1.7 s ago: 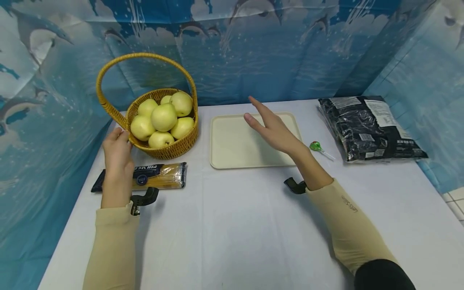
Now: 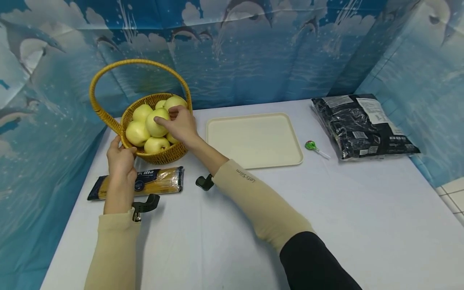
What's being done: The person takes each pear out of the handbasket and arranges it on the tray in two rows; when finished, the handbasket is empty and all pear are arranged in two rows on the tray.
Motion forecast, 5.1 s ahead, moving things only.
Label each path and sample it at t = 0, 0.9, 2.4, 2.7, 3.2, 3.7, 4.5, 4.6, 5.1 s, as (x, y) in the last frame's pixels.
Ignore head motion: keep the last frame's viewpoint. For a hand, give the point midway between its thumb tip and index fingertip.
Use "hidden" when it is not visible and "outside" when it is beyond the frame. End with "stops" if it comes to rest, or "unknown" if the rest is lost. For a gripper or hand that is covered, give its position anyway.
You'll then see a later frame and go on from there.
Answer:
yellow-green pear: (158, 123) (158, 121) (196, 118) (207, 116) (210, 118) (209, 119) (212, 122) stops
right hand: (170, 114) (165, 119) (207, 114) (217, 113) (221, 115) (221, 115) (224, 104) (221, 104) (199, 111)

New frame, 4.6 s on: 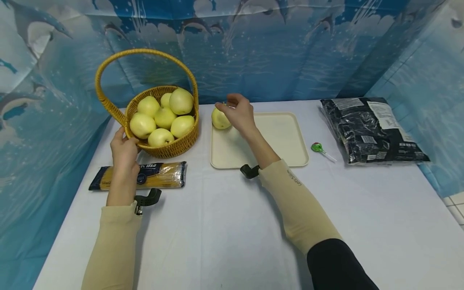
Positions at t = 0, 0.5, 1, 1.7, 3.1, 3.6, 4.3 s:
right hand: (229, 100) (206, 107) (179, 116) (164, 125) (162, 141) (160, 137) (163, 137)

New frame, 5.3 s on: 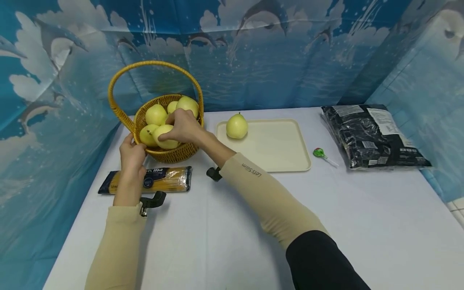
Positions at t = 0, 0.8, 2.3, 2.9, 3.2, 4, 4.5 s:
yellow-green pear: (167, 137) (164, 138) (212, 120) (253, 114) (259, 119) (247, 125) (245, 126)
right hand: (171, 137) (168, 137) (217, 118) (261, 110) (268, 116) (257, 121) (256, 120)

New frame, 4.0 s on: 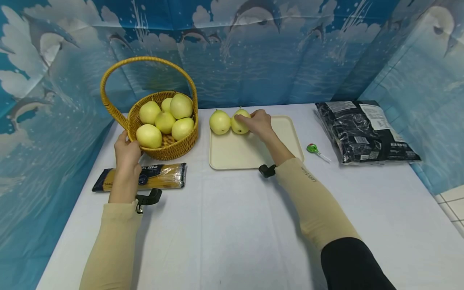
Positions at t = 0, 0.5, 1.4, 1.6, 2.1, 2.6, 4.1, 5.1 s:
right hand: (251, 118) (251, 117) (251, 115) (252, 109) (241, 101) (215, 110) (161, 127) (154, 130)

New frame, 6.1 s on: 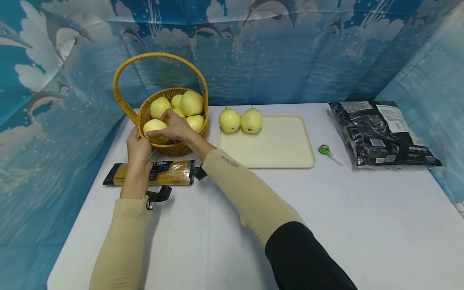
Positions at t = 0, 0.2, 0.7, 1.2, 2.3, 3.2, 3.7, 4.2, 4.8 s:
yellow-green pear: (156, 130) (153, 127) (153, 128) (154, 126) (184, 116) (224, 111) (247, 109) (271, 105) (276, 118)
right hand: (162, 127) (161, 129) (161, 126) (161, 123) (191, 111) (229, 106) (252, 101) (275, 99) (283, 113)

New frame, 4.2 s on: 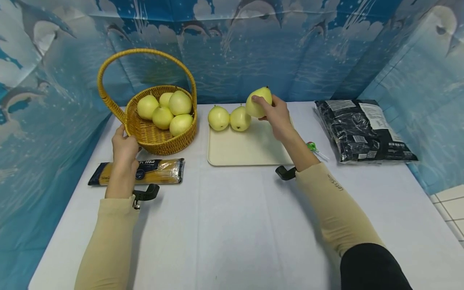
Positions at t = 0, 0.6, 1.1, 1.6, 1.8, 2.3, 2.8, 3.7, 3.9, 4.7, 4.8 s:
yellow-green pear: (259, 103) (264, 116) (262, 116) stops
right hand: (263, 97) (272, 112) (271, 110) (272, 111) (271, 112) (272, 107) (258, 94) (207, 106) (198, 107) (185, 100) (184, 99)

